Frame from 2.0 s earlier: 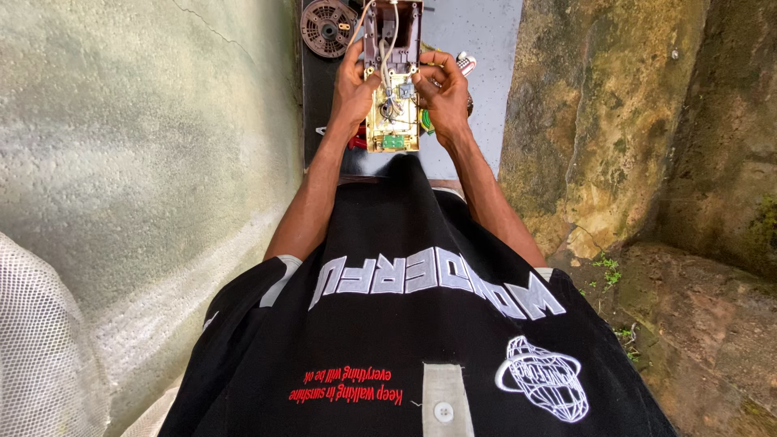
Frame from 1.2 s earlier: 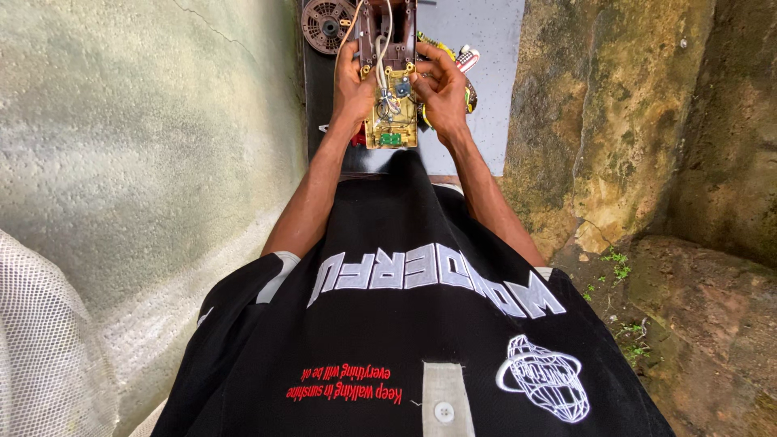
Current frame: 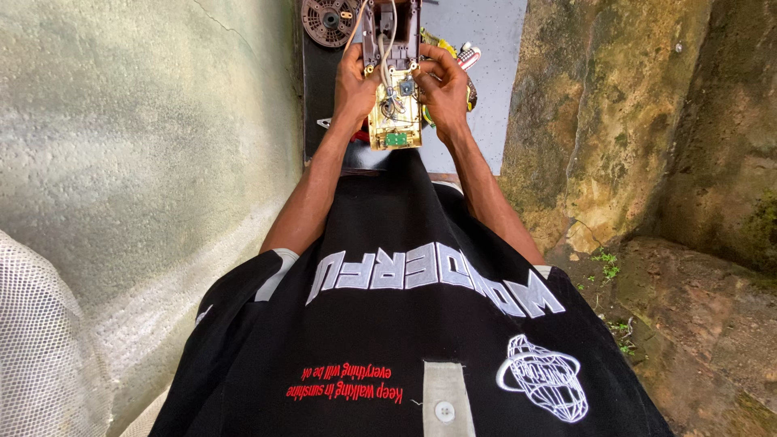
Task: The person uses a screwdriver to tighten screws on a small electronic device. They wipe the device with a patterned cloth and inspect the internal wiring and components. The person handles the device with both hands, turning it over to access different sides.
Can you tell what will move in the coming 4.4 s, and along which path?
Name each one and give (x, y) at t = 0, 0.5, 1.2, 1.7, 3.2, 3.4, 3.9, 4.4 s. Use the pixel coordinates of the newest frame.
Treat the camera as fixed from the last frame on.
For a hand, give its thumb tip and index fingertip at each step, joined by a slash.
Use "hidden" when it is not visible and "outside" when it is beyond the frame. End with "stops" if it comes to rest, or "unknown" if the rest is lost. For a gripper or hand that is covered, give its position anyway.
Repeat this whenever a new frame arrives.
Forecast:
left hand: (381, 71)/(377, 52) (377, 69)/(372, 47) (374, 67)/(377, 53) (368, 47)/(372, 69) (380, 58)/(383, 50) stops
right hand: (417, 73)/(420, 51) (416, 70)/(418, 55) (418, 74)/(418, 54) (413, 77)/(416, 56) (404, 87)/(418, 61) (404, 86)/(417, 61) (403, 91)/(409, 74) (404, 89)/(410, 71)

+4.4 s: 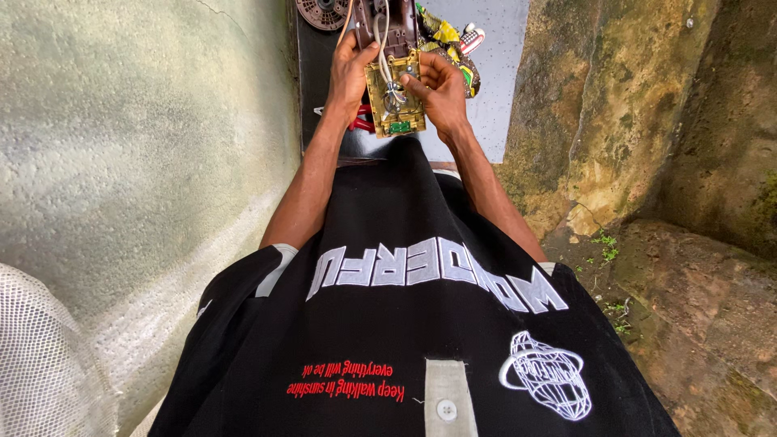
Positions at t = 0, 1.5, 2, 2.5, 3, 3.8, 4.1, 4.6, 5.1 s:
brown and gold electronic device: (392, 61) (390, 64) (387, 62) (386, 59) (379, 56) (373, 51) (373, 53) (367, 56) (356, 54)
green and yellow patterned cloth: (454, 56) (454, 56) (454, 56) (454, 56) (454, 56) (454, 56) (427, 54) (451, 42) (448, 41)
left hand: (376, 47)/(379, 38) (378, 61)/(375, 35) (385, 66)/(379, 63) (369, 64)/(365, 69) (365, 37)/(338, 48) (366, 25)/(376, 37) (365, 21)/(374, 33) (367, 37)/(326, 39) (351, 23)/(365, 30)
right hand: (404, 79)/(410, 59) (412, 56)/(409, 64) (410, 59)/(409, 72) (408, 52)/(407, 61) (382, 66)/(384, 49) (380, 90)/(380, 65) (429, 104)/(427, 67) (474, 57)/(472, 43) (444, 65)/(449, 33)

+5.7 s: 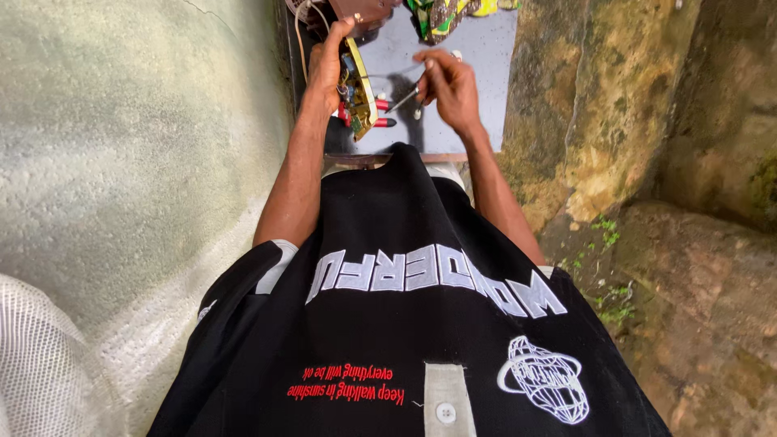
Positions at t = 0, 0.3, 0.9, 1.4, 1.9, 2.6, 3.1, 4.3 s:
brown and gold electronic device: (356, 55) (353, 62) (350, 52) (351, 52) (353, 52) (338, 40) (345, 33) (364, 60)
left hand: (349, 25)/(361, 37) (343, 26)/(358, 39) (337, 21)/(350, 22) (335, 19)/(355, 34) (338, 27)/(353, 41) outside/(361, 36) outside/(366, 4) (356, 23)/(370, 36)
right hand: (428, 61)/(414, 58) (442, 50)/(436, 38) (390, 89)/(382, 76) (389, 88)/(382, 65) outside outside (381, 19)/outside (394, 90)/(401, 109)

